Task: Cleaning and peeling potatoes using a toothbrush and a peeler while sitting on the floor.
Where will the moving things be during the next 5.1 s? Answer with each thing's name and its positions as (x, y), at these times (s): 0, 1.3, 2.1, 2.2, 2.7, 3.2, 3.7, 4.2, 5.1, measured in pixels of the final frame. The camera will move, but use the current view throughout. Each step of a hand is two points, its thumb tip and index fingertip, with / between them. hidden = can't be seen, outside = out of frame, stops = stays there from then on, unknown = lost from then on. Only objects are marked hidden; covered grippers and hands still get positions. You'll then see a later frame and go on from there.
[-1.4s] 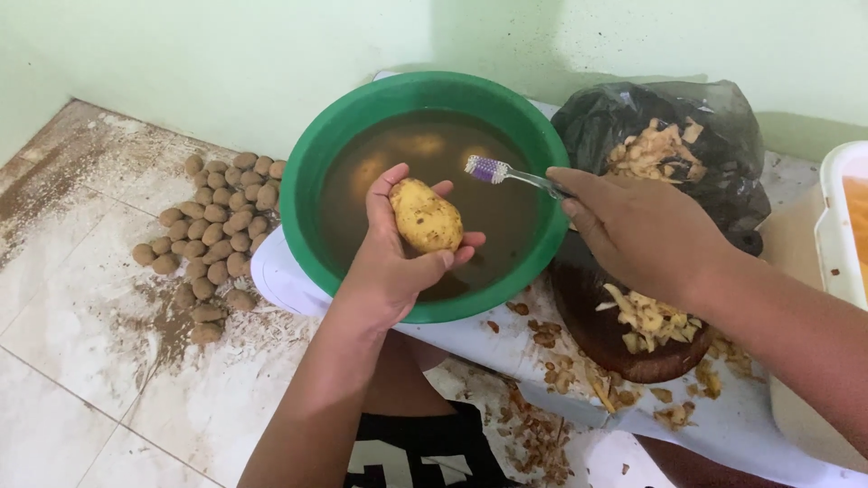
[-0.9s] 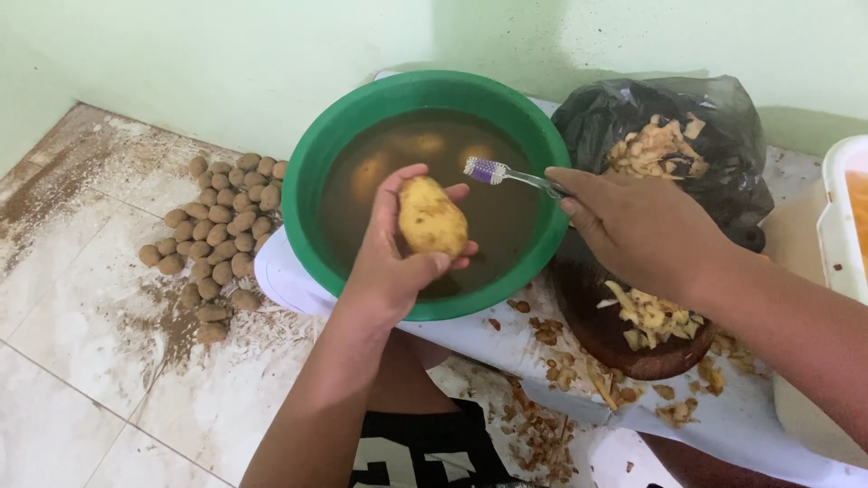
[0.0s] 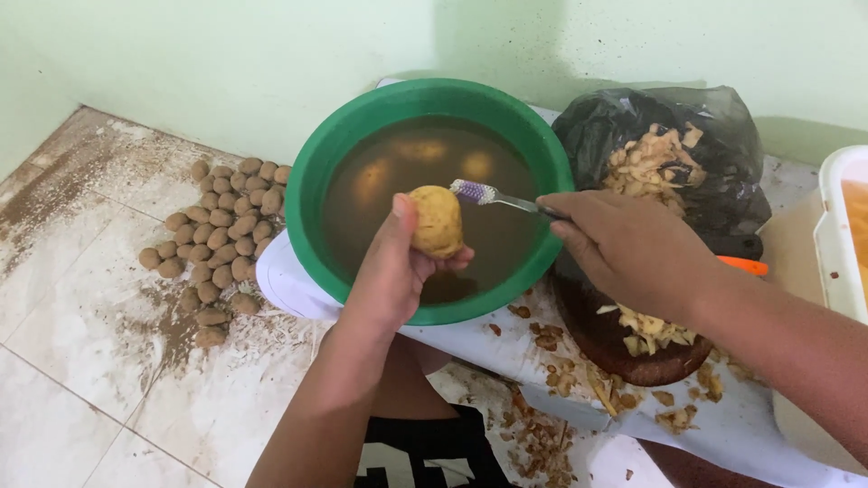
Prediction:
purple and white toothbrush: (515, 202) (553, 135) (562, 136) (560, 138) (560, 136) (555, 143) (555, 144) (555, 149) (556, 154)
pale yellow oval potato: (434, 221) (494, 216) (508, 229) (501, 235) (421, 133) (403, 145) (463, 206) stops
orange-yellow potato: (372, 179) (372, 179) (372, 179) (372, 179) (372, 179) (369, 171) (367, 162) (392, 160) (402, 201)
golden potato with dark spots: hidden hidden (448, 268) (448, 268) (448, 268) (448, 268) (448, 268) (448, 268) (467, 262)
left hand: (397, 199)/(447, 207) (500, 238)/(481, 183) (464, 236)/(483, 187) (462, 245)/(479, 194) (372, 142)/(374, 84) (387, 201)/(370, 137) (346, 126)/(365, 130) (391, 164)/(386, 136) (454, 283)/(439, 230)
right hand: (566, 229)/(549, 202) (595, 173)/(586, 145) (600, 161)/(594, 139) (596, 165)/(589, 142) (603, 170)/(587, 148) (589, 171)/(583, 147) stops

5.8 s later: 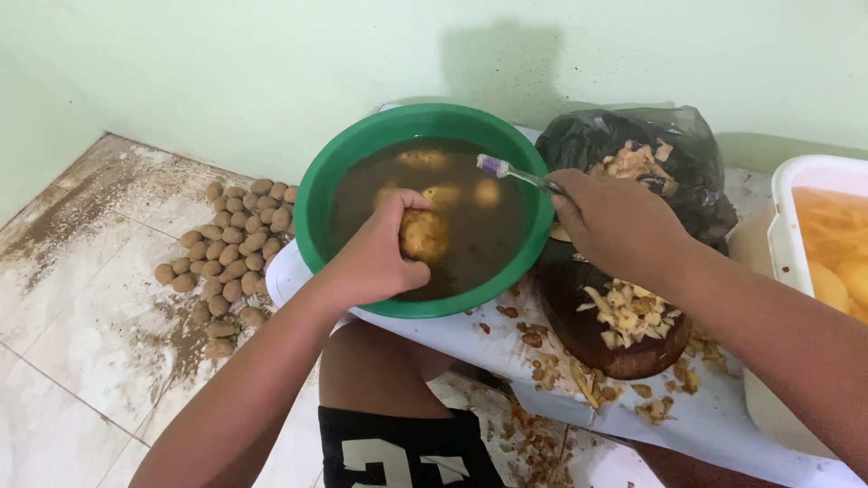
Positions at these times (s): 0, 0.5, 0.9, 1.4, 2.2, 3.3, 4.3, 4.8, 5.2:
purple and white toothbrush: (526, 176) (508, 235) (502, 220) (495, 213) (514, 226) (480, 240) (494, 221) (482, 240) (500, 210)
golden potato with dark spots: (423, 236) (433, 232) (435, 227) (436, 213) stops
left hand: (422, 270)/(424, 205) (455, 274)/(429, 194) (467, 266)/(430, 198) (464, 264)/(439, 203) (462, 267)/(429, 204) (460, 264)/(427, 211) (451, 267)/(433, 215) stops
right hand: (560, 191)/(554, 175) (546, 236)/(543, 233) (541, 226)/(534, 229) (525, 228)/(517, 225) (546, 239)/(544, 226) (527, 284)/(501, 237) (542, 253)/(516, 220) (538, 278)/(508, 230) (537, 243)/(524, 206)

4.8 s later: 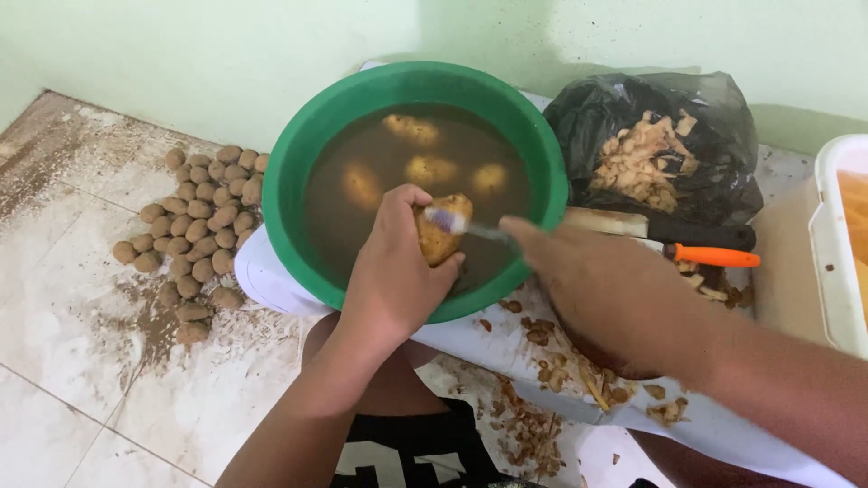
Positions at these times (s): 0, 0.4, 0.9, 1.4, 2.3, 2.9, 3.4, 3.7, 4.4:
purple and white toothbrush: (487, 232) (509, 198) (491, 213) (520, 209) (503, 208) (504, 206) (478, 241) (474, 245) (464, 237)
right hand: (551, 277)/(516, 220) (552, 238)/(536, 193) (548, 251)/(516, 195) (570, 234)/(560, 212) (558, 244)/(525, 204) (540, 240)/(521, 206) (536, 297)/(502, 226) (531, 299)/(499, 227) (524, 289)/(487, 223)

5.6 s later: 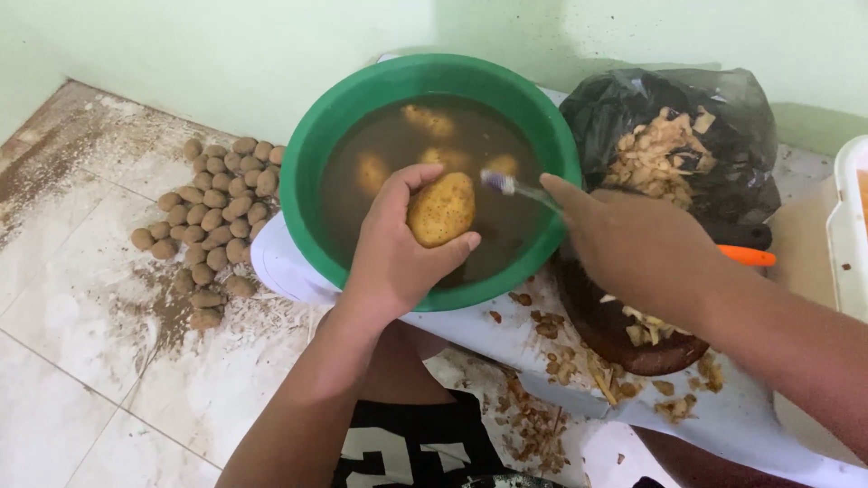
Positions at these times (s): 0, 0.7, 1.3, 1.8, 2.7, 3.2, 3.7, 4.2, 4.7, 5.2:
purple and white toothbrush: (534, 192) (528, 181) (509, 187) (496, 211) (518, 195) (497, 228) (491, 248) (494, 230) (515, 210) (477, 261)
golden potato with dark spots: (441, 209) (444, 212) (439, 203) (444, 215) (453, 218) (454, 218) (453, 223) (447, 219) (440, 224) (452, 217)
left hand: (468, 241)/(436, 174) (462, 241)/(457, 184) (455, 224)/(455, 179) (465, 248)/(444, 181) (467, 251)/(450, 177) (471, 253)/(451, 179) (459, 263)/(455, 190) (450, 258)/(448, 184) (429, 250)/(451, 187) (475, 264)/(441, 168)
right hand: (580, 234)/(558, 176) (577, 213)/(552, 179) (549, 234)/(536, 186) (556, 270)/(525, 205) (567, 243)/(545, 184) (564, 285)/(525, 216) (562, 304)/(513, 226) (571, 296)/(526, 228) (560, 267)/(541, 203) (539, 320)/(500, 252)

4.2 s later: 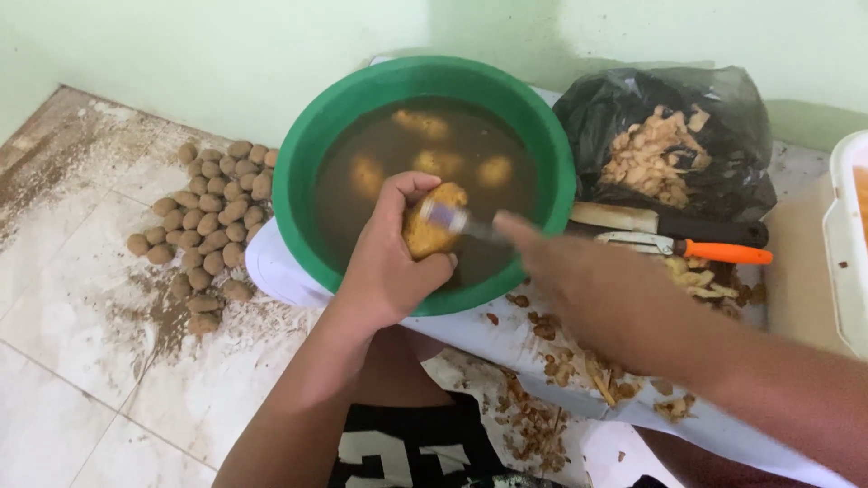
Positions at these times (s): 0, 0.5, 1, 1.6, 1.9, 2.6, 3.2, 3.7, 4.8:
purple and white toothbrush: (484, 230) (505, 210) (467, 263) (489, 214) (521, 197) (483, 230) (493, 225) (509, 230) (513, 228)
golden potato with dark spots: (435, 221) (429, 226) (441, 218) (439, 220) (433, 212) (436, 213) (447, 225) (454, 230) (458, 236)
left hand: (440, 260)/(435, 185) (417, 253)/(438, 189) (465, 266)/(429, 169) (461, 258)/(440, 176) (455, 245)/(419, 179) (461, 250)/(423, 179) (470, 263)/(445, 194) (477, 267)/(452, 196) (478, 271)/(454, 203)
right hand: (563, 295)/(516, 228) (550, 267)/(531, 202) (531, 320)/(490, 253) (553, 257)/(514, 201) (579, 224)/(570, 200) (548, 289)/(503, 233) (553, 259)/(518, 211) (588, 253)/(537, 207) (586, 250)/(539, 200)

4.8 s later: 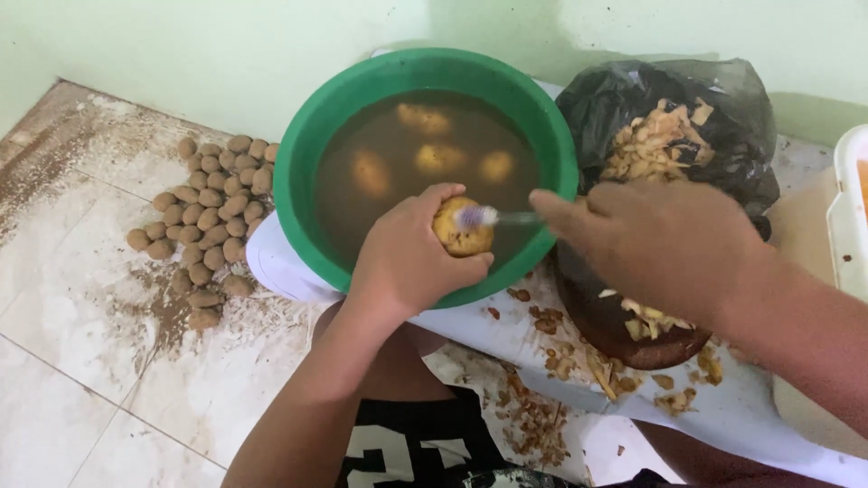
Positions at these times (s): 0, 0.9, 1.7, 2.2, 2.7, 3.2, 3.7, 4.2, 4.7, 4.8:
purple and white toothbrush: (518, 218) (528, 205) (514, 217) (504, 229) (487, 227) (512, 192) (503, 218) (533, 200) (545, 195) (549, 221)
golden potato with dark spots: (462, 226) (457, 212) (457, 215) (447, 203) (440, 210) (441, 215) (453, 219) (462, 227) stops
left hand: (483, 261)/(458, 193) (471, 250)/(452, 172) (459, 258)/(459, 177) (444, 245)/(453, 169) (442, 246)/(430, 173) (468, 248)/(420, 157) (479, 259)/(420, 142) (465, 256)/(456, 194) (475, 259)/(455, 181) (470, 260)/(455, 179)
right hand: (592, 240)/(544, 190) (589, 222)/(570, 198) (563, 226)/(542, 202) (554, 241)/(536, 211) (524, 242)/(512, 218) (555, 221)/(537, 204) (540, 242)/(536, 222) (572, 209)/(569, 197) (607, 228)/(609, 203) (609, 282)/(592, 224)

